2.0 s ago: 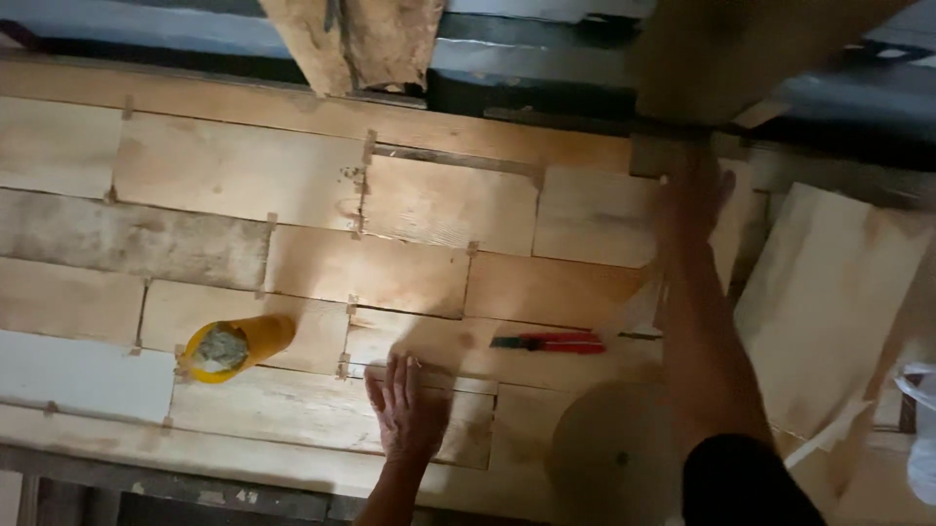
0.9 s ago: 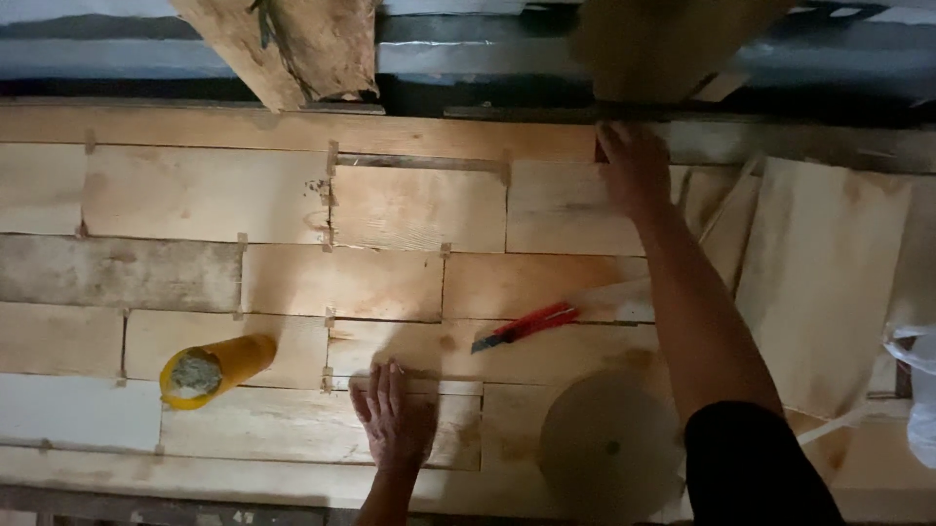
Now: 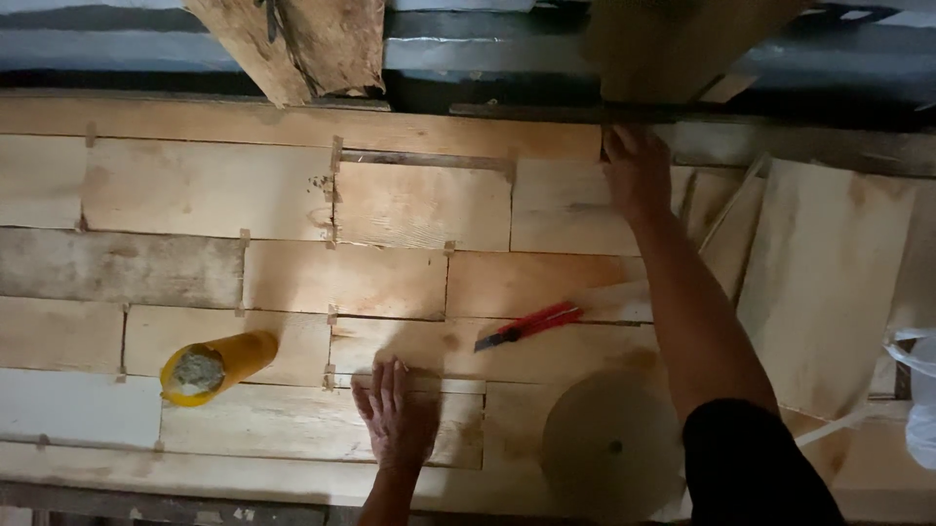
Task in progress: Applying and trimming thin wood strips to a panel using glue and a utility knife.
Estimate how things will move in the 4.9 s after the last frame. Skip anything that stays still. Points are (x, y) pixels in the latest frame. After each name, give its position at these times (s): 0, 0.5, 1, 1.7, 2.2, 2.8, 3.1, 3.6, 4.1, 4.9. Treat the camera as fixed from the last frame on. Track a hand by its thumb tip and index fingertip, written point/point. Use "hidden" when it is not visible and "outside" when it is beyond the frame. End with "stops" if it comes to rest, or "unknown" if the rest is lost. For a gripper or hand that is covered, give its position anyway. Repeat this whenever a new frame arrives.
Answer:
right hand: (609, 169)/(606, 129) (598, 163)/(599, 126) (597, 163)/(602, 131) (597, 132)/(610, 132) (595, 159)/(599, 150) (603, 162)/(599, 148) (619, 178)/(602, 153) (607, 160)/(609, 147) (602, 162)/(608, 167) (614, 167)/(602, 147)

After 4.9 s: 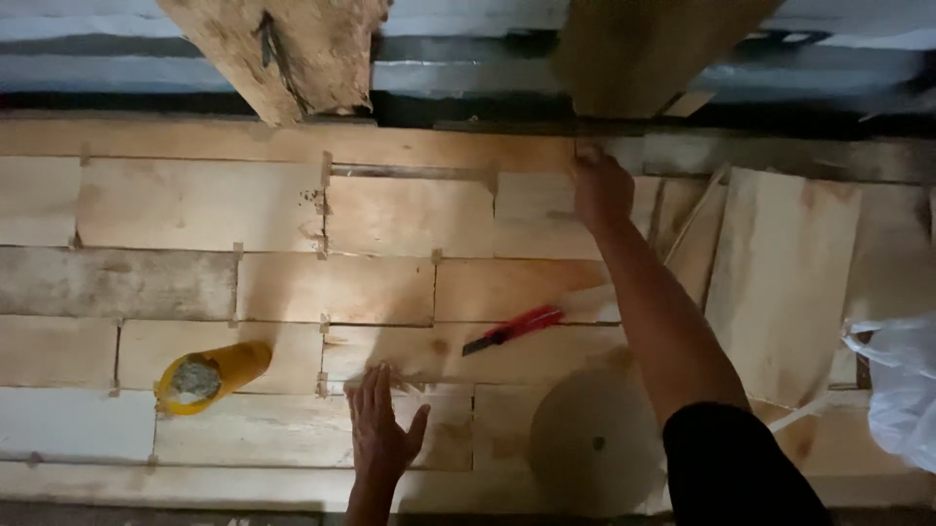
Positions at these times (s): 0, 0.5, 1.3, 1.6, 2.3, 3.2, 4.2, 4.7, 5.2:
short brown tape strip: (407, 386) (390, 395) (414, 395) (444, 428) outside (231, 426) (225, 389) (181, 386) (211, 384)
left hand: (426, 409)/(384, 367) (410, 399)/(381, 370) (400, 403)/(400, 374) (395, 441)/(420, 399) outside (165, 491)/(185, 479) (192, 361)/(172, 365) (185, 375)/(166, 371) (151, 398)/(116, 397)
right hand: (587, 178)/(576, 161) (593, 186)/(580, 162) (514, 310)/(516, 302) (532, 395)/(497, 392) outside (230, 421)/(259, 421) (216, 378)/(236, 378) (195, 381)/(213, 387) (226, 378)/(247, 370)

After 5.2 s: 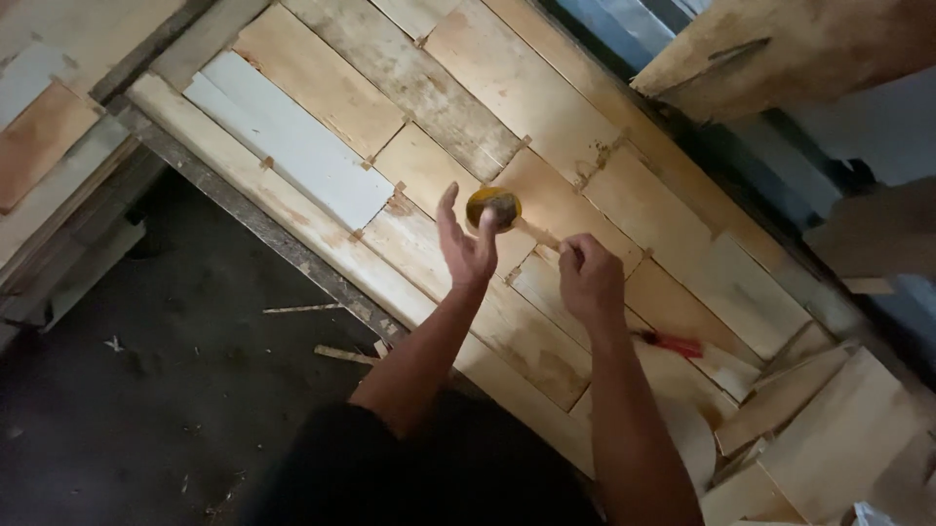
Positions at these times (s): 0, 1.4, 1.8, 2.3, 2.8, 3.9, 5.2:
short brown tape strip: (540, 237) (492, 213) (490, 219) (476, 242) (500, 209) hidden (690, 484)
left hand: (499, 212)/(453, 188) (486, 223)/(490, 231) (480, 233)/(482, 241) (472, 252)/(474, 254) (493, 220)/(498, 224) (503, 292)/(494, 295) (699, 489)/(699, 484)
right hand: (567, 244)/(568, 248) (507, 203)/(546, 181) (491, 208)/(511, 206) (534, 200)/(530, 205) (555, 203)/(537, 204) (533, 282)/(544, 233) (703, 501)/(710, 472)

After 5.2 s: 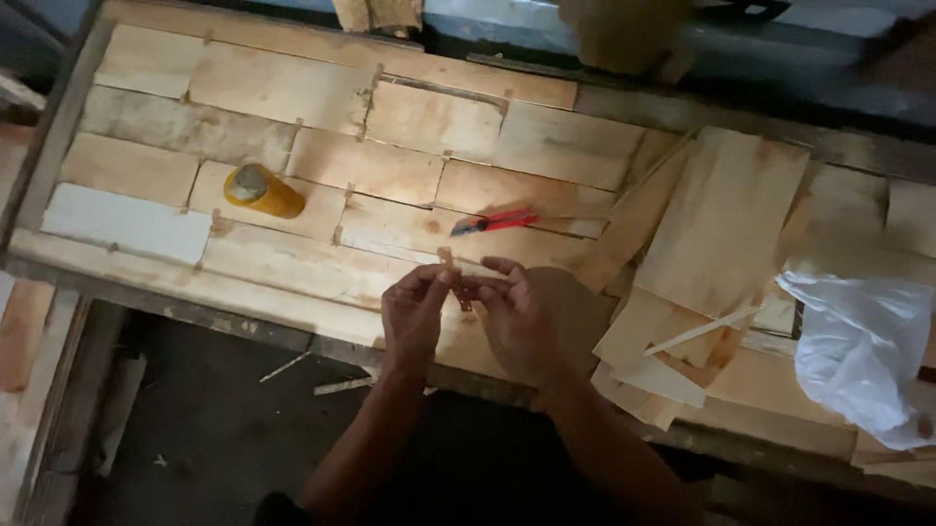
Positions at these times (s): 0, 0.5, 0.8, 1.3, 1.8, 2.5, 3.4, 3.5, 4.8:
red utility knife: (496, 222) (481, 212) (470, 222) (486, 221) (507, 224) stops
short brown tape strip: (455, 279) (398, 213) (386, 195) (471, 130) (523, 103) (535, 120) (536, 112) (538, 110) (547, 113)
left hand: (449, 275)/(457, 273) (391, 205)/(400, 210) (379, 181)/(387, 187) (474, 116)/(475, 124) (529, 104)/(529, 102) (529, 114)/(528, 123) (537, 108)/(534, 115) (536, 108)/(537, 115) (535, 125)/(530, 133)
right hand: (483, 290)/(484, 263) (487, 237)/(482, 223) (481, 217)/(478, 208) (497, 211)/(496, 202) (547, 161)/(539, 146) (560, 117)/(548, 90) (546, 116)/(547, 105) (550, 112)/(545, 104) (554, 97)/(556, 99)

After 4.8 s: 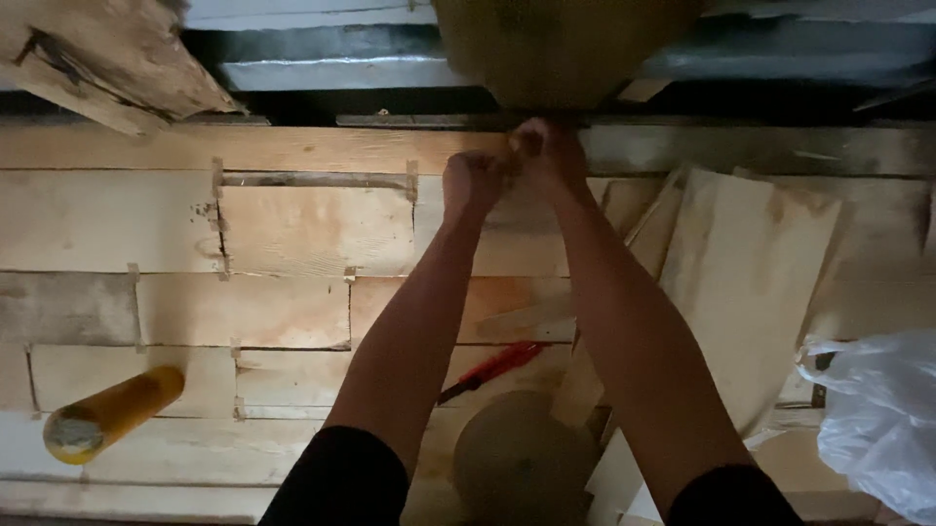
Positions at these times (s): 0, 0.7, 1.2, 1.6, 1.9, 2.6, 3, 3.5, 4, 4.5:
short brown tape strip: (510, 152) (502, 173) (501, 177) (510, 155) (510, 161) (512, 155) (512, 155) hidden hidden hidden
left hand: (497, 164)/(492, 173) (497, 161)/(496, 170) (498, 168)/(495, 168) (501, 169)/(499, 166) (505, 168)/(500, 171) (512, 149)/(487, 171) (509, 151)/(482, 168) (518, 151)/(491, 176) (518, 161)/(489, 175) (511, 194)/(484, 187)
right hand: (517, 139)/(520, 136) (563, 179)/(581, 144) (565, 175)/(561, 146) (515, 144)/(518, 139) (509, 144)/(517, 142) (510, 138)/(520, 138) (511, 137)/(529, 132) (512, 138)/(538, 133) stops

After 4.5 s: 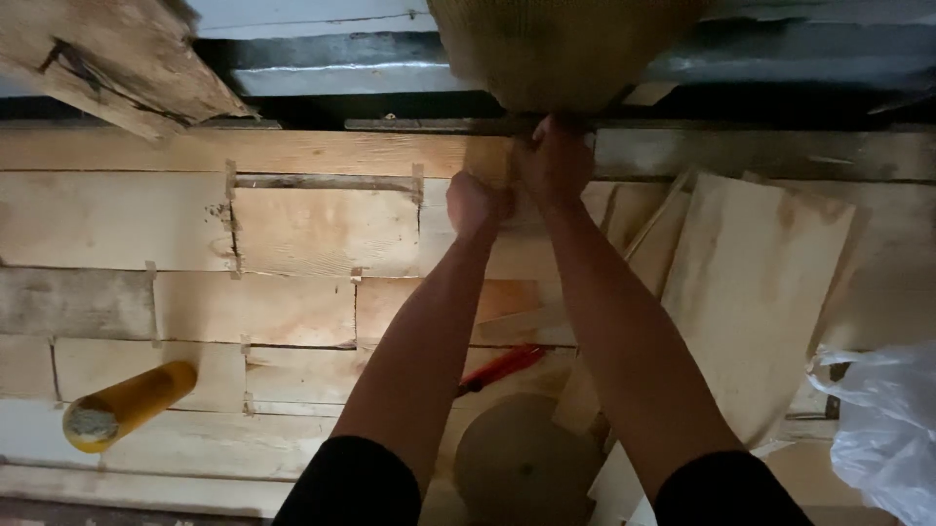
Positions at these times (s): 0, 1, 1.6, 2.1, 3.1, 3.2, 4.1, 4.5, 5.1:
short brown tape strip: hidden (502, 188) (502, 197) (497, 196) (515, 231) (502, 232) (475, 229) (464, 242) (461, 377)
left hand: (510, 198)/(483, 191) (517, 185)/(484, 187) (507, 196)/(484, 198) (508, 188)/(483, 197) (528, 227)/(519, 218) (511, 232)/(498, 221) (480, 251)/(465, 219) (450, 257)/(435, 221) (446, 418)/(419, 358)
right hand: (515, 141)/(538, 136) (508, 190)/(530, 144) (508, 193)/(531, 146) (508, 194)/(531, 147) (511, 187)/(530, 136) (510, 188)/(530, 133) (537, 166)/(535, 133) (522, 237)/(523, 235) (488, 343)/(474, 346)

